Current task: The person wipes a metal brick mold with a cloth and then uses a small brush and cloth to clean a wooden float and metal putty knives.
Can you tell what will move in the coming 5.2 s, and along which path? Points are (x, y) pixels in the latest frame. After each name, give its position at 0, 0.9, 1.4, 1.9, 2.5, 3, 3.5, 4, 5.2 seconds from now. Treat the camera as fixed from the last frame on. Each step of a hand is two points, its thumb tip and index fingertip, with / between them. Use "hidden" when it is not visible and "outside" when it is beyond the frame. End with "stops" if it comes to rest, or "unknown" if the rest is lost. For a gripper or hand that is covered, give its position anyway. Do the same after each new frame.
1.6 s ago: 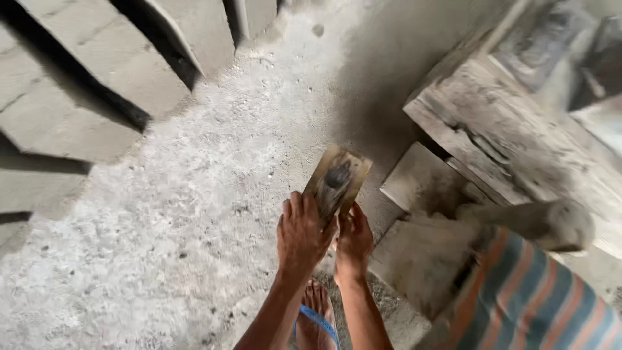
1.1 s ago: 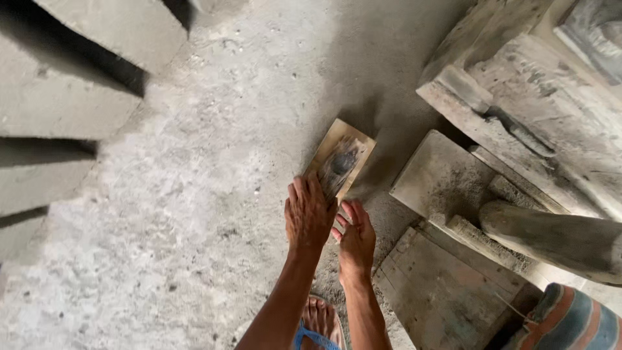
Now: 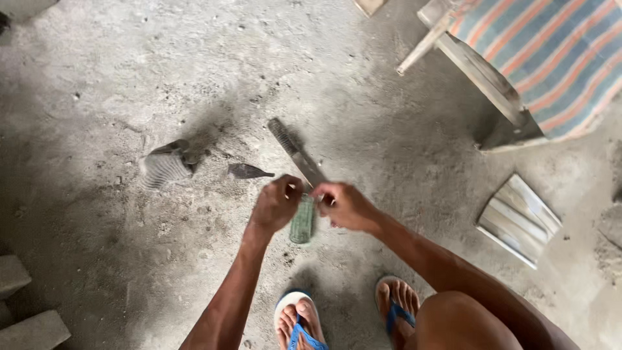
ridged metal scraper plate: (511, 229) (493, 233) (445, 222) (373, 212) (278, 260) (265, 279) (269, 279) (260, 288) (290, 282)
ridged metal scraper plate: (532, 205) (532, 205) (529, 202) (468, 218) (355, 238) (330, 305) stops
green scrub brush: (302, 220) (302, 220) (302, 220) (302, 220) (302, 220) (302, 220) (293, 267) (279, 285) (235, 250)
left hand: (305, 192)/(305, 189) (473, 238)/(452, 242) (448, 200)/(437, 200) (364, 204)/(355, 196) (267, 273)/(262, 263) (257, 298)/(247, 289) (259, 297)/(260, 285) (266, 301)/(281, 302) (285, 301)/(285, 290)
right hand: (325, 207)/(319, 199) (492, 255)/(485, 254) (524, 216)/(538, 200) (482, 211)/(483, 216) (366, 206)/(366, 205) (314, 232)/(286, 227) (298, 275)/(286, 249) (283, 293)/(265, 272) (249, 267)/(233, 248)

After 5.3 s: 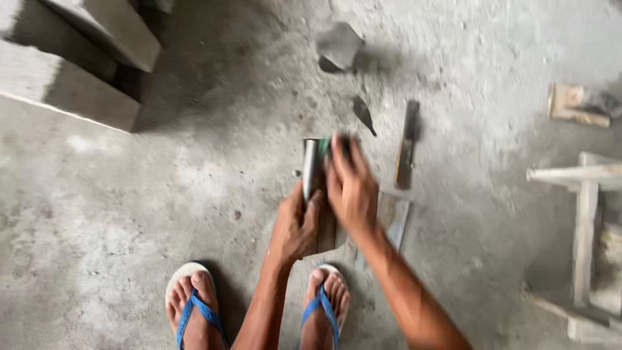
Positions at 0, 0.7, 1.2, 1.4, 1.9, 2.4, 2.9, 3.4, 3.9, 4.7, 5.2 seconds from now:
ridged metal scraper plate: (320, 196) (291, 138) (310, 148) (303, 165) (333, 183) (311, 182) (326, 214) (329, 230) (313, 183) (297, 173) (303, 179)
green scrub brush: (328, 152) (307, 182) (319, 158) (326, 178) (336, 177) (322, 190) (342, 154) (335, 165) (325, 212) (312, 212) (337, 192)
left hand: (313, 199)/(318, 190) (281, 161)/(309, 152) (300, 180)/(321, 159) (284, 172)/(317, 144) (310, 181)/(330, 171) (294, 187)/(312, 192) (316, 185)/(318, 172) (320, 194)/(327, 183) (298, 180)/(312, 175) (281, 178)/(281, 159) (283, 185)/(280, 162)
right hand: (327, 172)/(330, 147) (314, 190)/(322, 168) (329, 183)/(335, 158) (325, 196)/(316, 182) (340, 190)/(346, 166) (320, 198)/(315, 175) (336, 181)/(339, 158) (331, 192)/(337, 165) (326, 198)/(330, 226) (313, 224)/(316, 199) (337, 219)/(342, 198)

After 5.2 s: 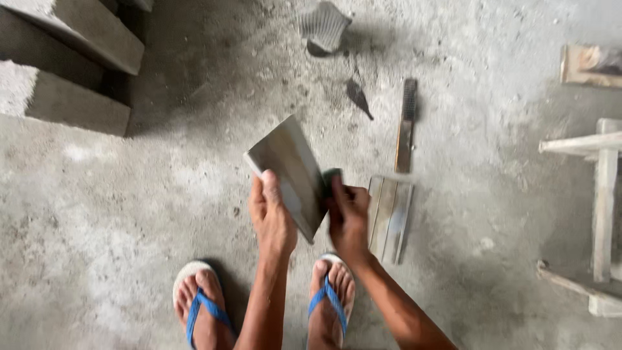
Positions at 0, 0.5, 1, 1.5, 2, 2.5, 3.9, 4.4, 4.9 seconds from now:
ridged metal scraper plate: (290, 175) (297, 185) (286, 174) (326, 176) (270, 164) (283, 172) (307, 204) (312, 201) (306, 195)
green scrub brush: (331, 185) (293, 160) (330, 184) (371, 182) (354, 160) (322, 182) (329, 183) (318, 127) (321, 132)
left hand: (268, 183)/(265, 159) (288, 186)/(301, 167) (258, 177)/(277, 157) (317, 191)/(330, 183) (277, 191)/(277, 192) (311, 191)/(320, 179) (301, 203)/(302, 192) (303, 187)/(298, 164) (296, 178)/(304, 166)
right hand: (333, 213)/(336, 191) (301, 192)/(297, 163) (324, 210)/(326, 186) (399, 178)/(378, 167) (342, 177)/(341, 164) (329, 192)/(338, 166) (337, 175)/(328, 158) (333, 142)/(337, 114) (321, 158)/(321, 133)

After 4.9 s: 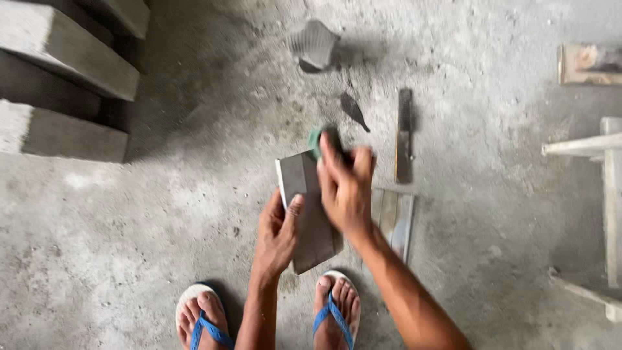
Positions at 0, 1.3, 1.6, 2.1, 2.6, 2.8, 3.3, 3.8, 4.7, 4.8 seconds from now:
ridged metal scraper plate: (308, 211) (295, 169) (296, 158) (354, 167) (330, 184) (311, 198) (319, 203) (289, 178) (252, 173) (247, 148)
green scrub brush: (323, 146) (348, 185) (348, 211) (337, 230) stops
wire brush with wooden handle: (403, 135) (403, 135) (403, 135) (415, 138) (416, 148) (406, 164) (341, 172) (320, 201) (327, 184) (301, 193)
left hand: (298, 194)/(306, 182) (271, 172)/(269, 167) (277, 168)/(277, 161) (341, 158)/(333, 143) (323, 171)/(315, 157) (306, 182)/(291, 176) (308, 195)/(311, 183) (281, 178)/(285, 162) (244, 173)/(232, 164) (239, 163)/(223, 158)
right hand: (323, 173)/(322, 149) (341, 210)/(349, 188) (347, 227)/(348, 211) (403, 177)/(416, 158) (415, 172)/(427, 171) (407, 185)/(415, 177) (344, 203)/(342, 181) (341, 233)/(336, 209) (325, 212)/(321, 190) (321, 213)/(319, 191)

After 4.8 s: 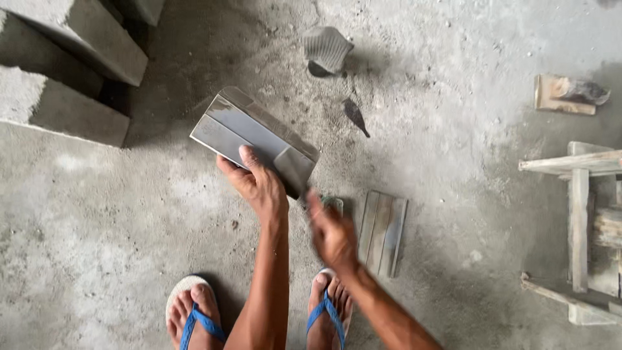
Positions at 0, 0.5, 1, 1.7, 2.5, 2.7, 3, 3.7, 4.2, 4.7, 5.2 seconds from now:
ridged metal scraper plate: (256, 141) (269, 138) (306, 156) (287, 163) (321, 184) (320, 189) (291, 152) (309, 162) (278, 147) (317, 178) (322, 186)
wire brush with wooden handle: (305, 189) (316, 182) (314, 145) (331, 165) (335, 163) (336, 147) (308, 169) (322, 174) (359, 158) (367, 119) (394, 213)
left hand: (248, 155)/(229, 150) (259, 155)/(240, 146) (295, 155)/(291, 143) (277, 171)/(260, 157) (317, 196)/(321, 185) (310, 200)/(316, 193) (284, 171)/(297, 160) (293, 166)/(280, 161) (264, 176)/(268, 164) (298, 186)/(302, 184) (305, 182)/(305, 193)
right hand: (322, 210)/(321, 188) (322, 209)/(323, 188) (333, 170)/(331, 148) (323, 183)/(330, 167) (338, 203)/(335, 182) (337, 176)/(334, 155) (313, 209)/(313, 182) (321, 215)/(318, 185) (347, 196)/(347, 173) (362, 153)/(359, 133) (385, 230)/(404, 213)

